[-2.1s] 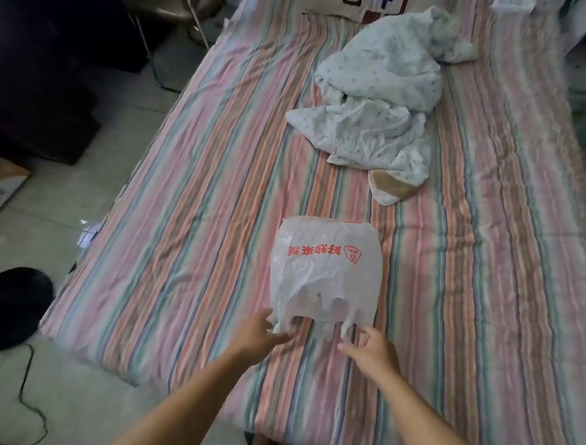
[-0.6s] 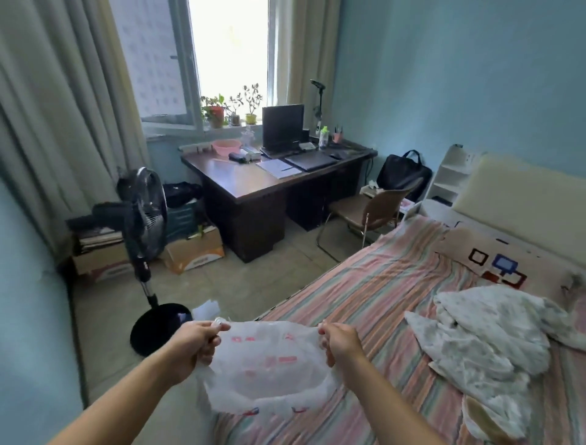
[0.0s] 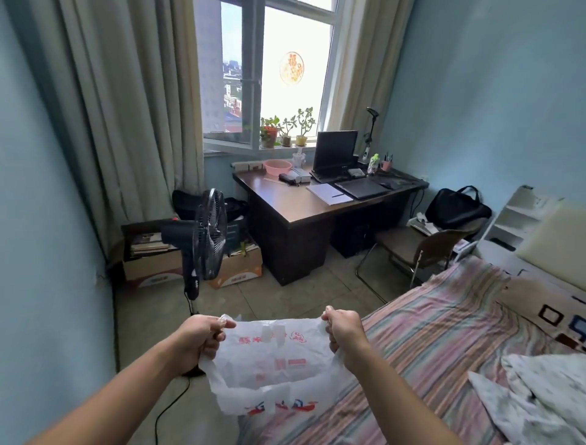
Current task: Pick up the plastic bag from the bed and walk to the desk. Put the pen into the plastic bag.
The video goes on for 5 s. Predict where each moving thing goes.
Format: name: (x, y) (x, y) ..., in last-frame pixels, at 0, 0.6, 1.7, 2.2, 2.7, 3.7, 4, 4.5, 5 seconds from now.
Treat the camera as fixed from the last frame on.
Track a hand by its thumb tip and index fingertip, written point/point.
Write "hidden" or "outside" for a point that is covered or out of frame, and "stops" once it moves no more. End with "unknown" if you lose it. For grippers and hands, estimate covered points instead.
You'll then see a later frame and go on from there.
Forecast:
white plastic bag: (275, 367) (277, 296) (287, 236) (298, 223) (315, 207) (309, 180) (309, 176) (309, 169) (312, 167)
left hand: (224, 323)/(236, 327) (243, 259)/(251, 265) (260, 202)/(266, 205) (278, 193)/(284, 195) (297, 182)/(301, 182) (295, 156)/(298, 160) (294, 155)/(297, 159) (299, 157)/(300, 162) (299, 157)/(302, 159)
right hand: (330, 309)/(323, 320) (317, 251)/(312, 255) (314, 205)/(309, 205) (319, 193)/(318, 192) (337, 185)/(336, 184) (329, 161)/(329, 164) (328, 157)/(328, 160) (342, 178)/(341, 179) (334, 188)/(336, 189)

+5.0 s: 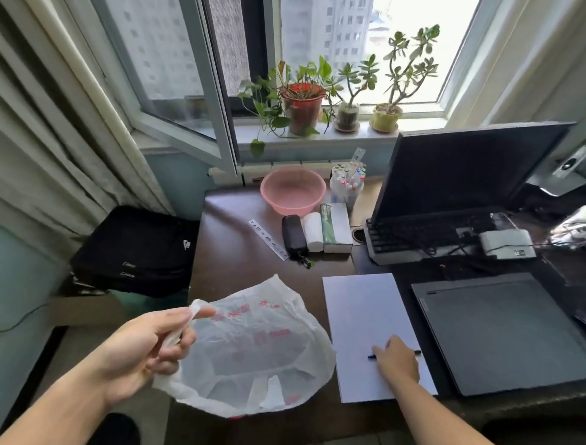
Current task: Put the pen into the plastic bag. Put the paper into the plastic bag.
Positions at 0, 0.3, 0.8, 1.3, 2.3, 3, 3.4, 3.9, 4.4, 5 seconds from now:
white plastic bag: (254, 350) (242, 348) (215, 357) (213, 360) (245, 352) (249, 352) (251, 353) (250, 356) (247, 360) (221, 391)
black pen: (395, 355) (378, 325) (232, 338) (247, 357) (261, 362) stops
stack of white paper: (371, 330) (371, 330) (371, 330) (371, 330) (371, 330) (371, 330) (370, 335) (372, 335) (383, 313) (316, 303)
left hand: (193, 313)/(217, 313) (187, 313)/(209, 315) (177, 316)/(199, 316) (184, 315)/(204, 313) (192, 318)/(211, 311) (199, 312)/(218, 311) (195, 316)/(214, 315) (201, 317)/(219, 317) (198, 319)/(218, 320) (175, 325)/(185, 341)
right hand: (378, 345)/(385, 352) (371, 327)/(377, 325) (246, 336)/(230, 335) (257, 348)/(254, 345) (308, 286)/(295, 276) (369, 375)/(426, 377) (391, 383)/(427, 388) (406, 364)/(420, 381) (420, 348)/(424, 340) (411, 298)/(428, 277)

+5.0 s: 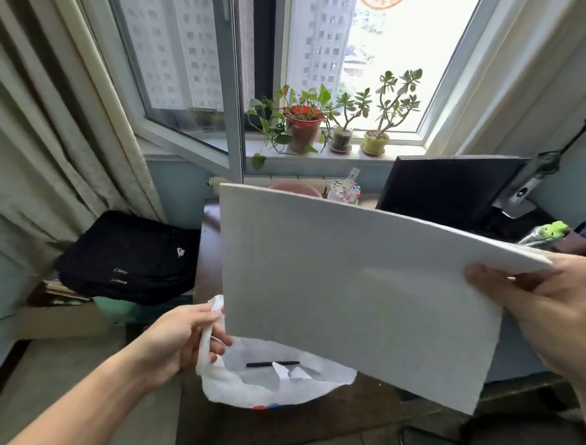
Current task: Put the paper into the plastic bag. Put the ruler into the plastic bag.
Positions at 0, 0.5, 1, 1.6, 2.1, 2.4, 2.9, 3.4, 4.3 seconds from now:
white plastic bag: (266, 376) (260, 380) (262, 373) (268, 366) (248, 366) (250, 364) (265, 346) (293, 294) (252, 256)
stack of white paper: (366, 289) (338, 323) (293, 346) (252, 353) (268, 345) (254, 342) (252, 309) stops
left hand: (220, 316)/(228, 332) (207, 323)/(210, 330) (209, 325)/(227, 312) (208, 319)/(227, 313) (214, 322)/(226, 324) (211, 313)/(226, 312) (226, 294)/(241, 286) (247, 262)/(265, 264) (214, 243)/(228, 232)
right hand: (480, 264)/(484, 253) (396, 293)/(369, 293) (337, 306)/(310, 309) (259, 316)/(250, 319) (250, 368)/(250, 352) (259, 326)/(263, 311) (321, 261)/(323, 256) (331, 233)/(332, 238) (278, 249)/(280, 249)

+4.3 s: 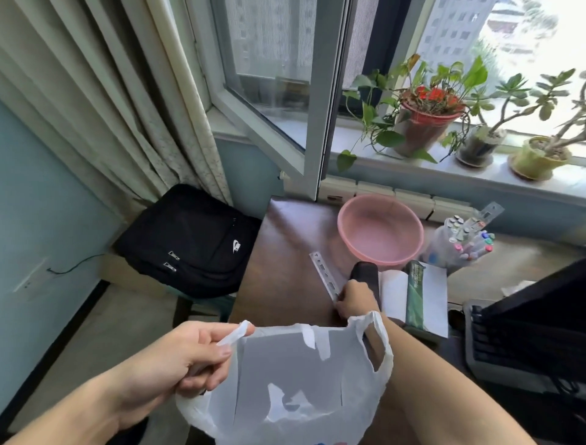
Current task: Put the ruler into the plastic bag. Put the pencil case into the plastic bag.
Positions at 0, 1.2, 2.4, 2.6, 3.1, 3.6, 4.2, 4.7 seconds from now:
white plastic bag: (288, 390) (288, 441) (295, 418) (298, 397) (297, 381) (296, 404) outside outside
clear plastic ruler: (326, 277) (307, 310) (294, 400) (294, 400) (294, 400) (294, 400) (294, 400) hidden
black pencil case: (365, 278) (365, 278) (365, 278) (365, 278) (361, 286) (372, 289) (349, 294) (276, 397)
white tissue roll: (394, 294) (394, 294) (394, 294) (394, 294) (392, 284) (396, 284) (314, 264) (312, 362)
left hand: (234, 347)/(263, 322) (231, 348)/(258, 331) (252, 352)/(277, 326) (255, 345)/(278, 324) (246, 335)/(272, 312) (252, 349)/(277, 324) (257, 347)/(260, 391) (234, 347)/(274, 356)
right hand: (342, 304)/(344, 301) (314, 353)/(308, 360) (374, 304)/(398, 294) (363, 300)/(403, 288) (345, 302)/(378, 278) (360, 309)/(378, 299) (311, 338)/(335, 275) (251, 444)/(284, 383)

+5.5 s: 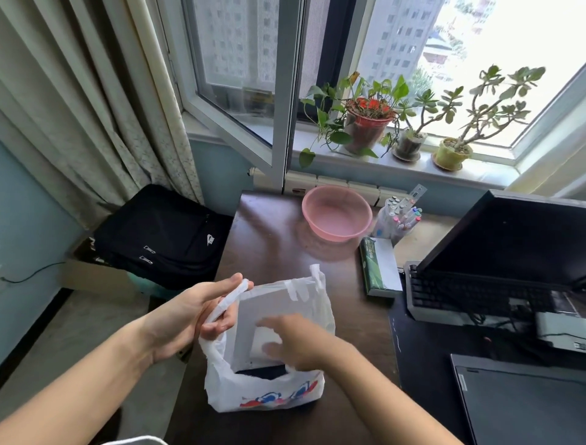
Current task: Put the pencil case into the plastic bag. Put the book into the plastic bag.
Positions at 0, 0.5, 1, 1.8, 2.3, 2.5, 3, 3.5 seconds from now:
white plastic bag: (266, 353) (281, 341) (294, 323) (277, 345) (258, 359) (255, 357) (256, 356) (271, 351)
green and white book: (380, 267) (376, 263) (377, 261) (368, 221) (274, 291) (260, 329) (270, 346) (277, 343)
left hand: (244, 277)/(260, 288) (255, 272)/(269, 287) (263, 272)/(270, 288) (228, 245)/(265, 283) (206, 240)/(240, 296) (207, 245)/(246, 289) (240, 265)/(252, 285) (244, 273)/(254, 296)
right hand: (270, 342)/(257, 322) (365, 267)/(391, 259) (359, 281)/(395, 264) (349, 266)/(340, 240) (266, 335)/(275, 300) (282, 355)/(284, 326) (296, 353)/(299, 339) (335, 289)/(344, 301)

